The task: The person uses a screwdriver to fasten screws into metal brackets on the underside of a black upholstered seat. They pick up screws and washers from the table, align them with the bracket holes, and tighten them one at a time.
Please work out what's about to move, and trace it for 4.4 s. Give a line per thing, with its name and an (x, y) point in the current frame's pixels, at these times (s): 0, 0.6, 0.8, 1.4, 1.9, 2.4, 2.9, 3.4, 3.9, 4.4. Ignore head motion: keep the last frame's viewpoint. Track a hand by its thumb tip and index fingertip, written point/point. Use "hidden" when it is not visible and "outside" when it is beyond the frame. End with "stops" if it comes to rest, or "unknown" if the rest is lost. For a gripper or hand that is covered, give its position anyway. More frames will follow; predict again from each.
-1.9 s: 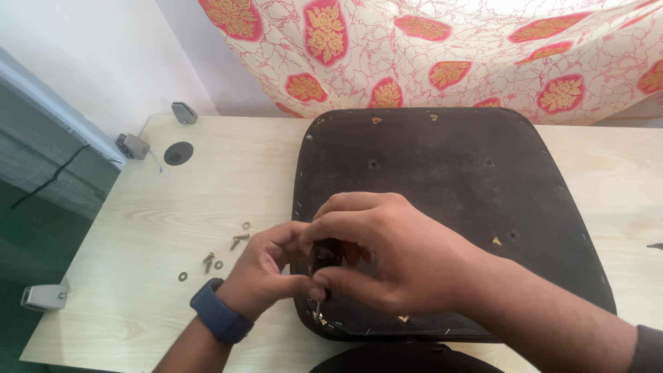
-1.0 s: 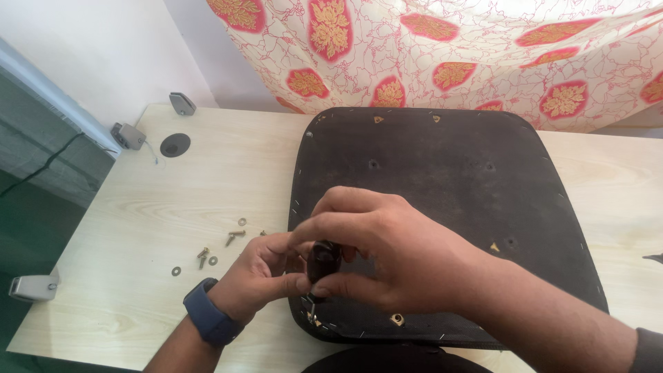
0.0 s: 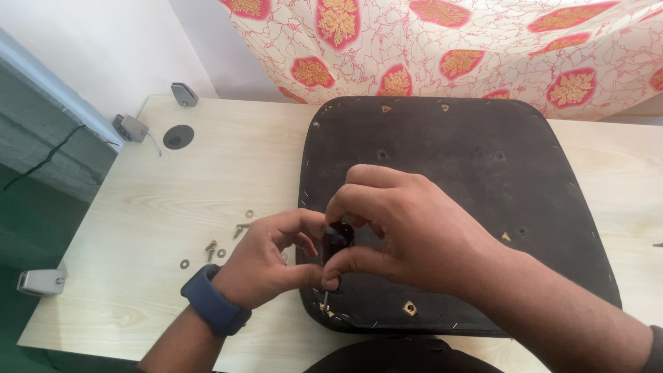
black-handled screwdriver: (333, 263) (331, 273) (323, 274) (336, 267) (342, 264) (339, 268) (332, 262) (325, 273) (328, 274) (325, 282)
metal screw: (325, 309) (314, 316) (297, 313) (305, 304) (310, 295) (303, 301) (299, 303) (290, 308) (293, 309) (290, 314)
left hand: (330, 283)/(335, 236) (311, 279)/(329, 230) (301, 279)/(319, 242) (326, 285)/(343, 247) (339, 277)/(355, 247) (341, 278)/(361, 248) (341, 280)/(358, 239) (323, 290)/(355, 252) (326, 286)/(352, 241) (320, 297)/(349, 250)
right hand: (324, 278)/(336, 227) (321, 276)/(347, 229) (316, 284)/(353, 237) (316, 266)/(379, 235) (329, 269)/(384, 234) (340, 242)/(372, 204) (351, 251)/(341, 224) (326, 268)/(325, 236) (334, 267)/(333, 239) (337, 288)/(321, 252)

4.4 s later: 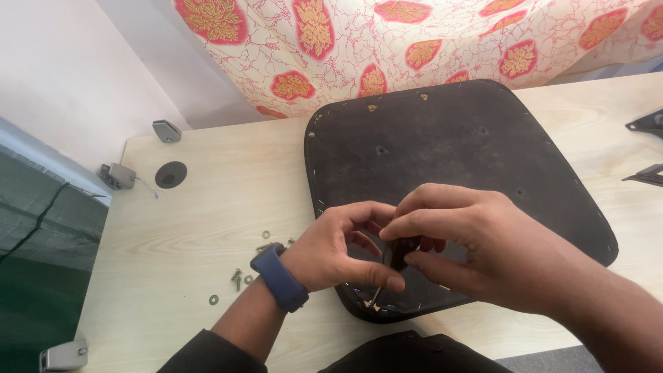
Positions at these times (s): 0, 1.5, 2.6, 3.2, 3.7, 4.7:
left hand: (393, 282)/(402, 234) (394, 275)/(405, 243) (401, 276)/(416, 241) (399, 291)/(417, 230) (398, 287)/(408, 210) (392, 282)/(402, 237)
right hand: (408, 269)/(383, 240) (412, 262)/(411, 231) (408, 271)/(392, 227) (414, 261)/(407, 225) stops

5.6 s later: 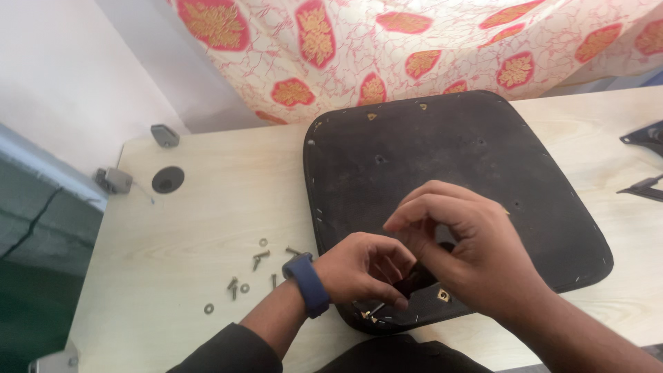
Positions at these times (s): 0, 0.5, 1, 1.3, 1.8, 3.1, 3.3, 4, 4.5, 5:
black-handled screwdriver: (407, 284) (395, 274) (391, 280) (393, 278) stops
left hand: (402, 304)/(415, 272) (399, 300)/(412, 259) (390, 295)/(403, 254) (386, 286)/(403, 245) (391, 297)/(404, 247) (397, 301)/(404, 256) (393, 293)/(403, 256) (394, 293)/(406, 234) (402, 289)/(414, 237) (398, 284)/(415, 243)
right hand: (406, 232)/(404, 230) (422, 269)/(400, 255) (402, 283)/(388, 246) (410, 282)/(388, 257) (409, 273)/(402, 236) (414, 275)/(400, 234) (410, 276)/(382, 227) (404, 279)/(384, 220) (401, 283)/(377, 198) (412, 272)/(381, 239)

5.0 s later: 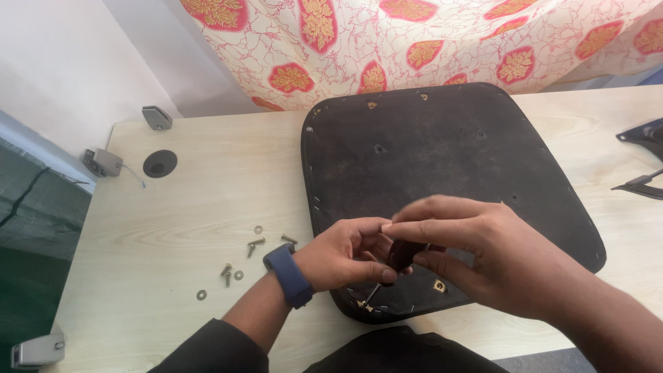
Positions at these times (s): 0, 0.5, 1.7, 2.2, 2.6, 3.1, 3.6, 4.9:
left hand: (396, 277)/(413, 236) (390, 295)/(413, 249) (395, 283)/(408, 249) (392, 283)/(410, 260) (394, 286)/(407, 263) (394, 269)/(409, 234) (391, 280)/(412, 246) (396, 301)/(402, 266)
right hand: (412, 265)/(382, 230) (411, 278)/(396, 243) (416, 284)/(398, 247) (419, 285)/(406, 262) (423, 285)/(397, 267) (389, 268)/(388, 236) (397, 271)/(387, 244) (403, 274)/(390, 241)

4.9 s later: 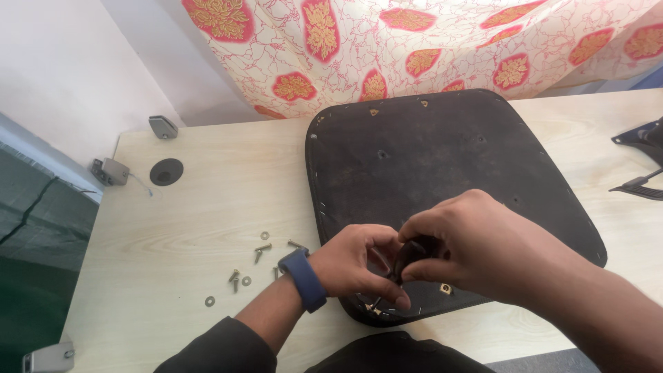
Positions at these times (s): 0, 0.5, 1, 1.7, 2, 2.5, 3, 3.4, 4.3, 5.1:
black-handled screwdriver: (399, 274) (403, 274) (400, 275) (422, 238) (473, 208) (557, 251) (534, 253) (543, 256) (548, 250) (552, 259)
metal screw: (263, 248) (263, 248) (263, 248) (263, 248) (263, 248) (272, 248) (280, 249) (284, 241) (329, 241) (326, 227)
left hand: (403, 303)/(408, 267) (409, 301)/(403, 279) (401, 294)/(413, 272) (288, 242)/(287, 227) (268, 252)/(260, 236) (266, 242)/(264, 241) (286, 263)/(274, 252) (279, 252)/(282, 240) (323, 236)/(323, 245) (316, 220)/(322, 220)
right hand: (410, 275)/(395, 243) (395, 266)/(441, 262) (404, 282)/(402, 250) (449, 214)/(447, 204) (535, 185)/(511, 194) (617, 231)/(587, 238) (585, 225)/(568, 236) (595, 225)/(571, 235) (594, 215)/(575, 232) (613, 242)/(596, 255)

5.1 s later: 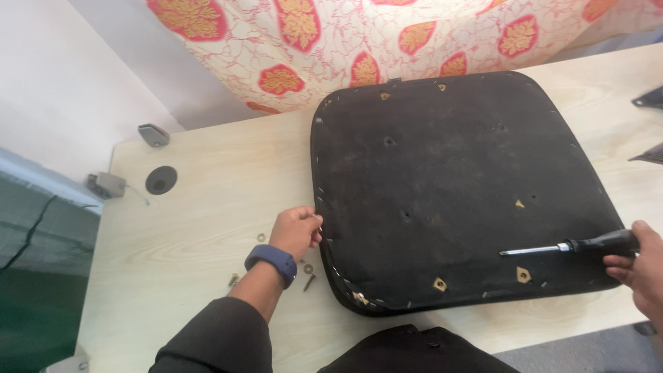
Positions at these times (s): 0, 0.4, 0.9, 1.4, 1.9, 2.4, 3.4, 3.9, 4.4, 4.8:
black-handled screwdriver: (573, 247) (556, 251) (558, 251) (544, 247) (527, 232) (505, 242) (489, 247) (478, 249) (473, 245) (463, 244)
metal screw: (319, 229) (323, 201) (407, 266) (431, 278) (440, 280) (442, 281) (455, 282) (465, 283) (477, 284) (488, 285)
left hand: (318, 218)/(324, 217) (325, 202)/(318, 187) (407, 262)/(411, 255) (431, 275)/(434, 265) (438, 282)/(440, 271) (441, 285)/(443, 272) (448, 283)/(448, 277) (453, 277)/(446, 270) (465, 281)/(455, 261) (460, 266)/(462, 261)
right hand: (642, 226)/(623, 240) (621, 225)/(599, 238) (648, 220)/(616, 234) (620, 203)/(590, 207) (567, 197)/(550, 185) (523, 225)/(515, 194) (489, 255)/(500, 208) (479, 251)/(511, 207) (497, 240)/(481, 203) (499, 241)/(467, 199)

